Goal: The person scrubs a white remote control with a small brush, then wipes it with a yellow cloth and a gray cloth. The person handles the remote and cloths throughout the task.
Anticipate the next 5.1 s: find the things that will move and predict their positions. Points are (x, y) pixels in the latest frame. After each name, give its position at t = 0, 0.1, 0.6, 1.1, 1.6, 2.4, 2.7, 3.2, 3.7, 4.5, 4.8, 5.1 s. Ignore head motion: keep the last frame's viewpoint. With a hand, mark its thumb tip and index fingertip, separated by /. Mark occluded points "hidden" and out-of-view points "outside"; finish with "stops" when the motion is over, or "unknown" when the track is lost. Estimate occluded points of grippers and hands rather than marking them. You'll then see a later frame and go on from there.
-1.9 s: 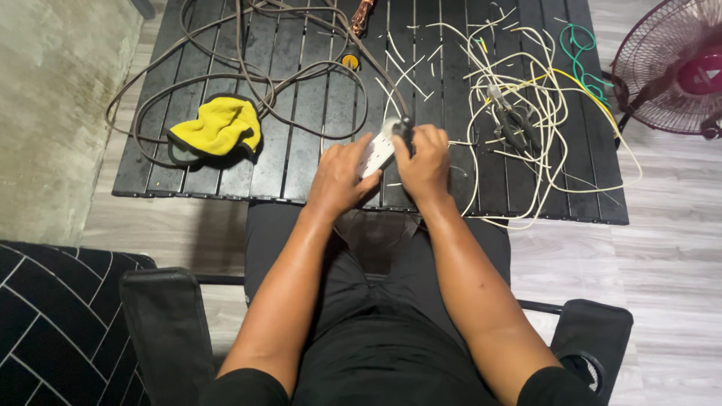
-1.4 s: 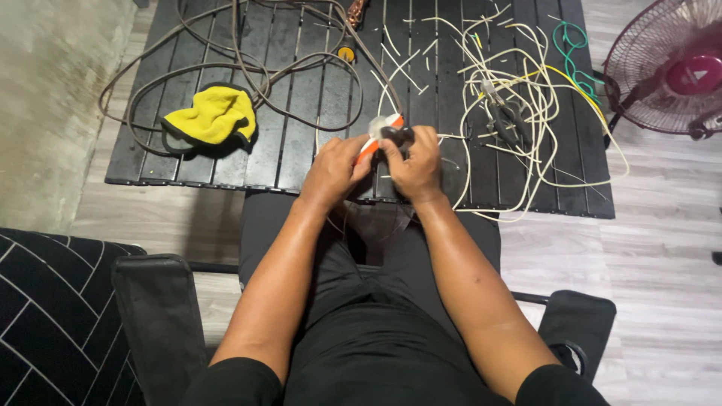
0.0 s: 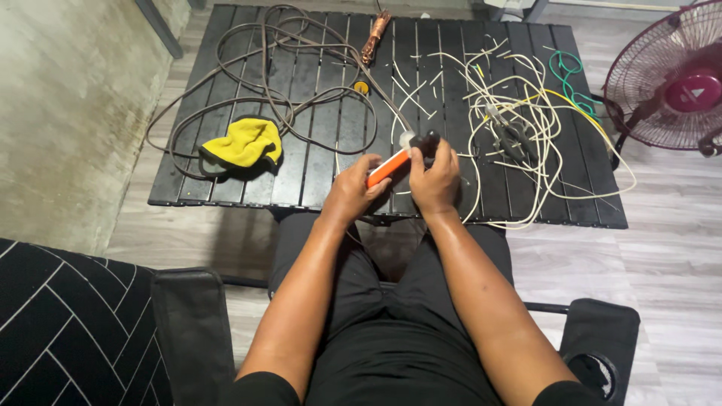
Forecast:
small black-handled brush: (421, 142) (401, 156) (401, 157) (419, 144) (414, 146) (411, 150) (426, 145) (398, 150) (424, 138) (384, 175) (412, 155) (422, 150)
right hand: (414, 150)/(431, 138) (397, 163)/(415, 150) (397, 164)/(405, 157) (413, 151)/(425, 158) (408, 153)/(419, 153) (403, 159)/(415, 156) (416, 152)/(426, 149) (398, 161)/(404, 149) (419, 148)/(428, 145) (383, 183)/(388, 173) (406, 160)/(414, 153) (414, 156)/(423, 153)

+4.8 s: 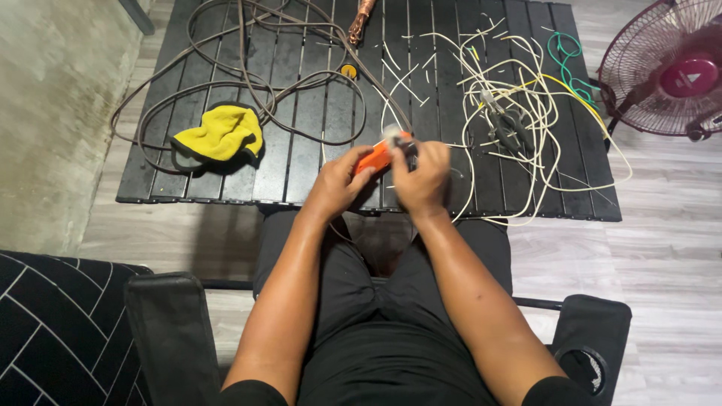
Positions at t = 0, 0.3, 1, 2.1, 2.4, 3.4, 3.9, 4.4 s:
small black-handled brush: (402, 144) (413, 139) (413, 137) (375, 154) (379, 148) (399, 146) (396, 146) (393, 151)
left hand: (373, 170)/(369, 147) (367, 179)/(368, 147) (367, 179)/(364, 149) (370, 176)/(351, 132) (370, 181)/(347, 128) (373, 181)/(365, 153) stops
right hand: (395, 149)/(405, 142) (404, 145)/(414, 142) (406, 144)/(415, 141) (369, 162)/(379, 156) (374, 157)/(385, 153) (390, 154)/(400, 150) (390, 156)/(404, 154) (385, 161)/(398, 160)

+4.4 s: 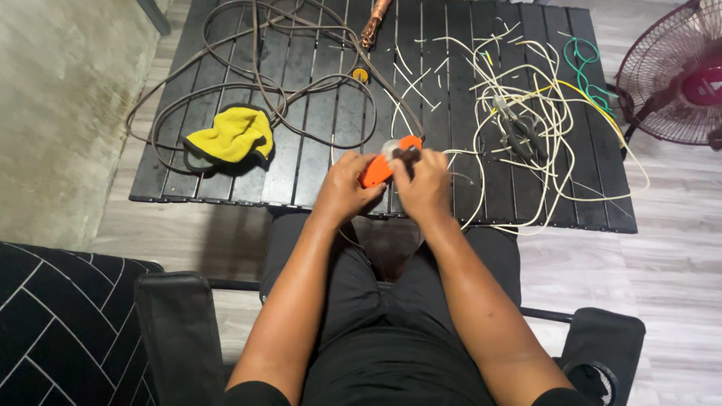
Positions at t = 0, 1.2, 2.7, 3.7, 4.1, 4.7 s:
small black-handled brush: (403, 155) (404, 143) (418, 137) (417, 136) (421, 128) (401, 137)
left hand: (382, 187)/(376, 156) (380, 185)/(381, 153) (365, 187)/(374, 178) (374, 180)/(372, 151) (374, 182)/(363, 140) (376, 186)/(378, 141)
right hand: (394, 164)/(407, 164) (398, 155)/(405, 152) (410, 145)/(422, 148) (407, 145)/(422, 147) (414, 137)/(425, 132) (396, 148)/(409, 145)

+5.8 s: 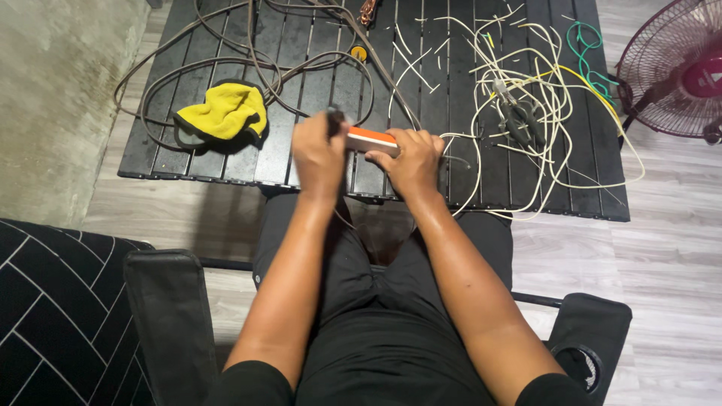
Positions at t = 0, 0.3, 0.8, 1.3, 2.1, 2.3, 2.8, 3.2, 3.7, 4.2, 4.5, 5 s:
small black-handled brush: (335, 120) (378, 131) (365, 124) (345, 121) (342, 120) (327, 115) (333, 113) (341, 103) (334, 99) (343, 100) (384, 120) (365, 128)
left hand: (346, 125)/(337, 122) (378, 143)/(373, 125) (369, 133)/(364, 129) (346, 136)/(347, 130) (351, 128)/(341, 126) (340, 124)/(330, 120) (346, 124)/(332, 124) (343, 119)/(337, 113) (337, 116)/(326, 97) (340, 116)/(338, 100) (380, 131)/(380, 121) (363, 140)/(361, 109)
right hand: (369, 158)/(388, 136) (381, 146)/(389, 134) (380, 151)/(382, 134) (376, 153)/(388, 126) (376, 154)/(392, 128) (377, 154)/(391, 128) (377, 154)/(392, 128) (377, 154)/(392, 128) (377, 157)/(393, 127) (376, 158)/(399, 121) (379, 155)/(401, 117) (378, 157)/(407, 104)

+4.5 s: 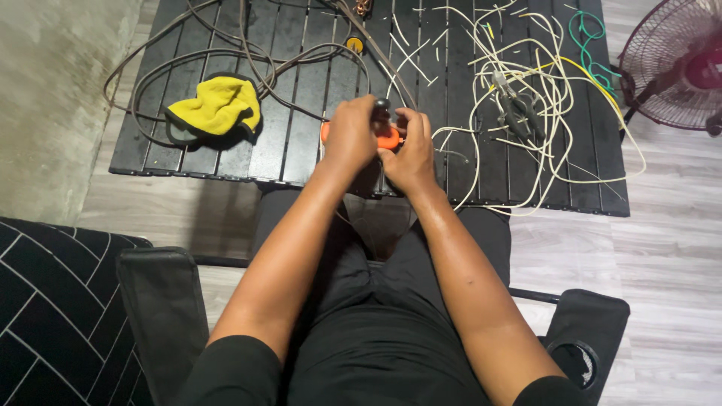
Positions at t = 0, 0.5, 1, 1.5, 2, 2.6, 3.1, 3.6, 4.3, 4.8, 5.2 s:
white and orange power strip: (365, 135) (370, 133) (366, 132) (368, 132) (372, 132) (368, 135) (374, 137) (380, 137) stops
small black-handled brush: (381, 113) (362, 120) (354, 131) (366, 134) (368, 118) (351, 103) (379, 124) (405, 116) (406, 128) (411, 116) (409, 108)
left hand: (378, 124)/(377, 114) (360, 133)/(358, 101) (353, 138)/(350, 120) (361, 139)/(362, 120) (362, 127)/(368, 111) (355, 115)/(352, 92) (374, 139)/(373, 118) (380, 156)/(368, 113) (381, 155)/(375, 126) (381, 156)/(371, 119) (382, 157)/(365, 129)
right hand: (377, 149)/(399, 109) (376, 150)/(405, 96) (374, 149)/(403, 97) (373, 149)/(402, 100) (375, 149)/(400, 101) (373, 152)/(400, 100) (379, 150)/(385, 115) (396, 121)/(413, 118) (399, 133)/(415, 129) (403, 121)/(417, 118) (401, 116)/(412, 114)

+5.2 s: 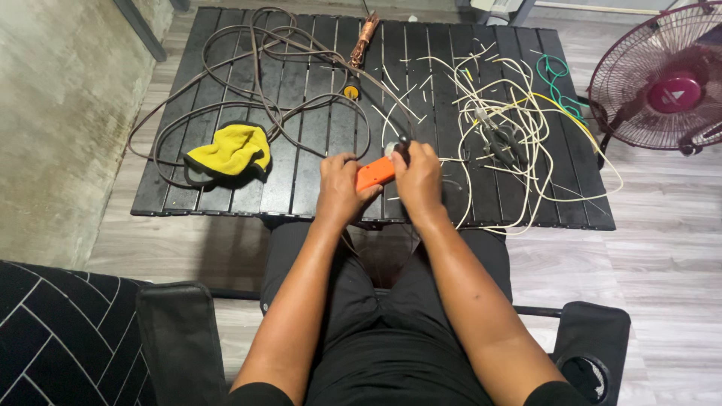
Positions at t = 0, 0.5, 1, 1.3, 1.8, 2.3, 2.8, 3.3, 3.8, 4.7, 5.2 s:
small black-handled brush: (399, 147) (405, 145) (383, 148) (401, 145) (404, 150) (396, 155) (411, 147) (392, 150) (360, 164) (403, 152) (385, 171)
left hand: (378, 192)/(360, 168) (381, 195)/(366, 167) (378, 188)/(372, 166) (378, 191)/(365, 161) (376, 190)/(366, 169) (372, 183)/(377, 169) (372, 189)/(378, 178) (372, 192)/(365, 152) (362, 184)/(354, 140) (376, 195)/(351, 141) (373, 193)/(353, 141)
right hand: (393, 154)/(402, 152) (398, 151)/(408, 148) (380, 161)/(390, 158) (396, 151)/(407, 153) (398, 159)/(405, 156) (392, 162)/(404, 160) (404, 154)/(414, 152) (387, 162)/(399, 159) (358, 178)/(366, 168) (397, 160)/(409, 160) (379, 177)/(392, 174)

